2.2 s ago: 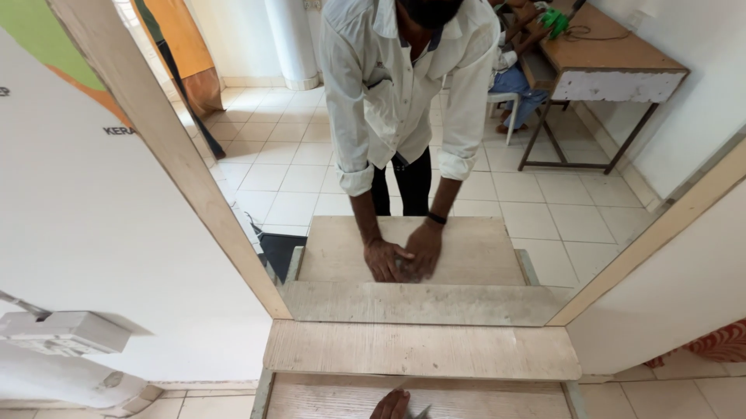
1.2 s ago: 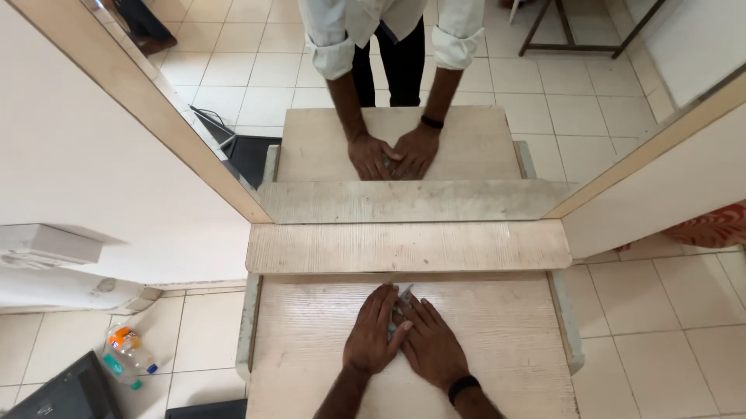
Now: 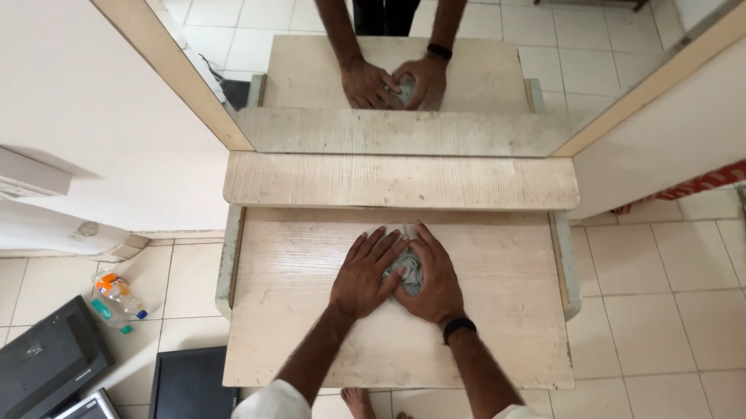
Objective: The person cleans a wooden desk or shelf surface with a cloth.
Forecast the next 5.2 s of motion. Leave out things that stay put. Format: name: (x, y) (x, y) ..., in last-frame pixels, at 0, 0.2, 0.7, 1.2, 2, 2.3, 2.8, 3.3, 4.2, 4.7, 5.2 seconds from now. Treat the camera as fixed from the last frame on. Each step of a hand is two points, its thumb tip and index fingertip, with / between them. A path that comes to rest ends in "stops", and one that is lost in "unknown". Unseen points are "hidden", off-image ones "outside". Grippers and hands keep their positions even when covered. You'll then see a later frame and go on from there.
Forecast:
crumpled grey cloth: (406, 267) (402, 309) (408, 284) (402, 241) (390, 249) (407, 239) (383, 236) (381, 242) (404, 248) (395, 244) (421, 223)
left hand: (403, 273)/(403, 242) (396, 299)/(401, 273) (401, 265)/(401, 235) (398, 251)/(396, 224) (369, 235)/(361, 209) (375, 232)/(368, 211) (395, 238)/(372, 213) (396, 239)/(378, 215) (400, 243)/(377, 217) (408, 251)/(378, 219) (424, 276)/(396, 220)
right hand: (403, 276)/(412, 237) (421, 266)/(423, 237) (423, 292)/(421, 276) (401, 268)/(401, 244) (381, 254)/(396, 227) (406, 240)/(413, 219) (392, 243)/(402, 220) (387, 244)/(394, 216) (414, 249)/(414, 230) (407, 251)/(410, 226) (422, 223)/(433, 203)

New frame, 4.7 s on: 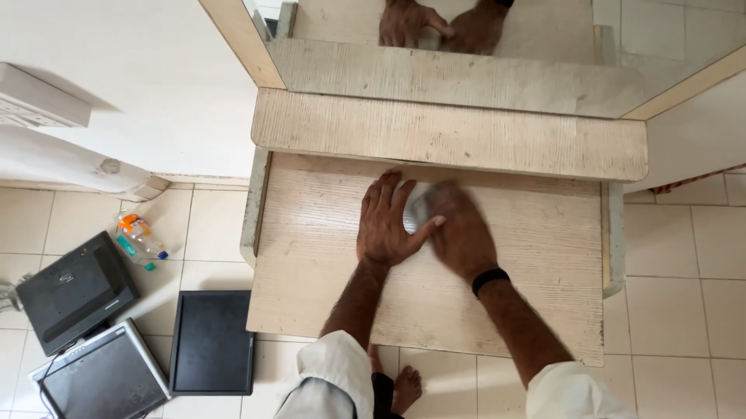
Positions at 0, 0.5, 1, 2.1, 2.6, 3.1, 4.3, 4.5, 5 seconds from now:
crumpled grey cloth: (424, 207) (456, 186) (441, 184) (447, 194) (447, 188) (419, 194) (456, 209) (440, 215) (463, 201)
left hand: (440, 217)/(409, 179) (456, 246)/(430, 182) (453, 257)/(439, 189) (431, 206)/(407, 172) (426, 200)/(402, 175) (427, 202)/(404, 172) (435, 214)/(405, 168) (436, 214)/(409, 176) (425, 210)/(415, 183)
right hand: (437, 216)/(442, 189) (457, 186)/(471, 165) (440, 192)/(456, 165) (431, 214)/(441, 185) (432, 202)/(443, 180) (415, 214)/(418, 190) (454, 227)/(454, 197) (442, 232)/(454, 198) (458, 214)/(472, 185)

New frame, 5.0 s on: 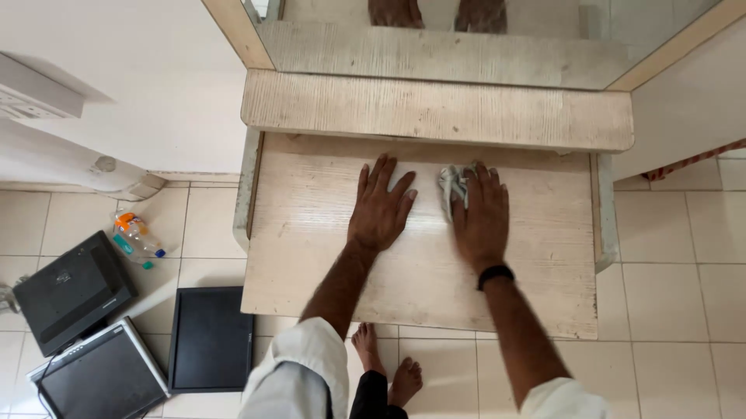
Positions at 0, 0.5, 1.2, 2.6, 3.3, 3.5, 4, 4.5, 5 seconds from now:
crumpled grey cloth: (455, 187) (481, 182) (410, 202) (485, 128) (453, 115) (471, 114) (379, 105) (518, 96) (613, 48)
left hand: (418, 196)/(408, 171) (426, 204)/(406, 161) (430, 209)/(411, 178) (416, 207)/(414, 181) (435, 135)/(443, 100) (467, 155)/(464, 104) (374, 113)/(368, 106) (478, 104)/(485, 96) (396, 189)/(399, 174)
right hand: (450, 200)/(463, 172) (468, 197)/(478, 174) (413, 229)/(414, 193) (498, 133)/(499, 114) (469, 138)/(473, 102) (478, 145)/(482, 106) (467, 144)/(481, 110) (524, 99)/(540, 84) (605, 31)/(648, 31)

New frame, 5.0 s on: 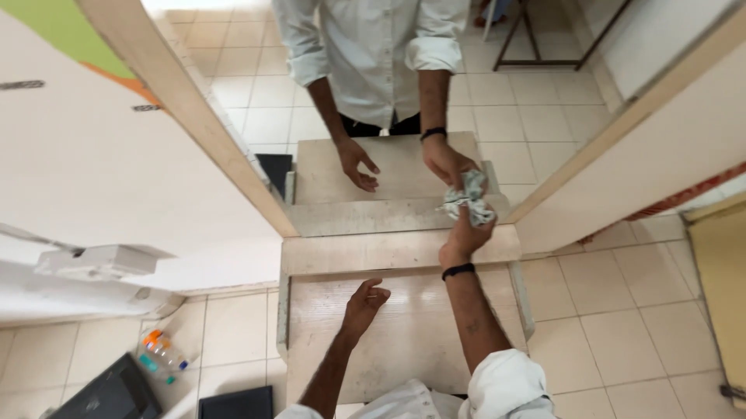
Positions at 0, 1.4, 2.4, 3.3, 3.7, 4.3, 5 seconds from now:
crumpled grey cloth: (472, 211) (389, 194) (436, 194) (369, 206) (368, 205) (412, 195) (389, 203)
left hand: (381, 289)/(382, 279) (387, 205)/(382, 191) (429, 211)/(438, 193) (375, 212)/(362, 201) (364, 209)/(360, 199) (412, 202)/(398, 195) (392, 205)/(378, 200)
right hand: (465, 205)/(485, 202) (395, 196)/(396, 186) (445, 198)/(452, 191) (442, 193)/(463, 182) (439, 194)/(440, 185) (443, 197)/(442, 186) (433, 209)/(435, 192)

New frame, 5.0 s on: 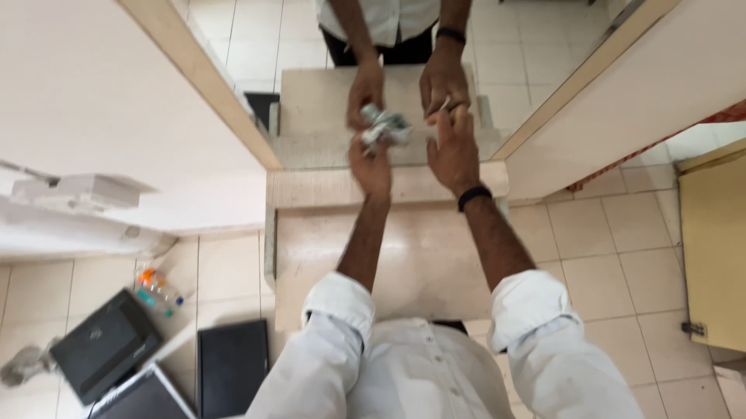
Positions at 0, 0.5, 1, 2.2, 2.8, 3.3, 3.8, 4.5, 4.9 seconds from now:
crumpled grey cloth: (384, 135) (401, 132) (388, 144) (359, 143) (382, 146) (412, 133) (411, 133) (403, 137) (383, 150)
left hand: (386, 137)/(372, 132) (404, 134)/(395, 130) (390, 146)/(380, 145) (359, 146)/(354, 141) (373, 146)/(371, 141) (404, 136)/(399, 130) (402, 138)/(396, 135) (397, 143)/(390, 140) (374, 150)/(375, 142)
right hand: (430, 141)/(433, 121) (429, 140)/(437, 120) (432, 146)/(441, 121) (437, 148)/(446, 120) (423, 148)/(440, 123) (429, 151)/(445, 122) stops

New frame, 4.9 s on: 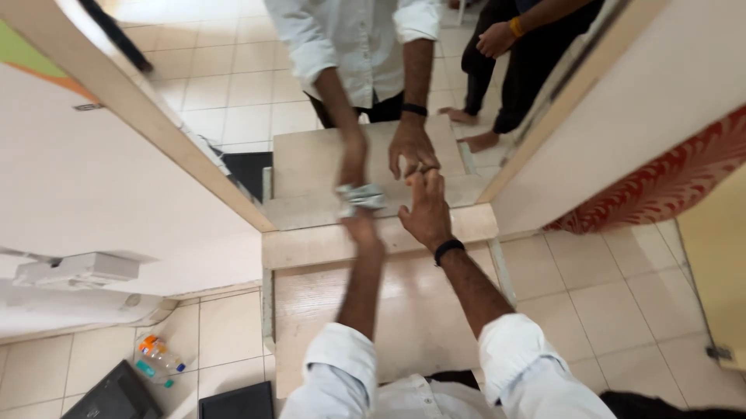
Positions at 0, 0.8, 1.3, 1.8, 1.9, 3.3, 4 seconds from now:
crumpled grey cloth: (361, 204) (382, 195) (386, 195) (354, 205) (371, 199) (368, 198) (400, 197)
left hand: (352, 204)/(354, 197) (374, 200)/(370, 199) (376, 197)/(373, 194) (345, 202)/(347, 199) (365, 200)/(361, 199) (358, 198)/(359, 189) (395, 200)/(394, 195)

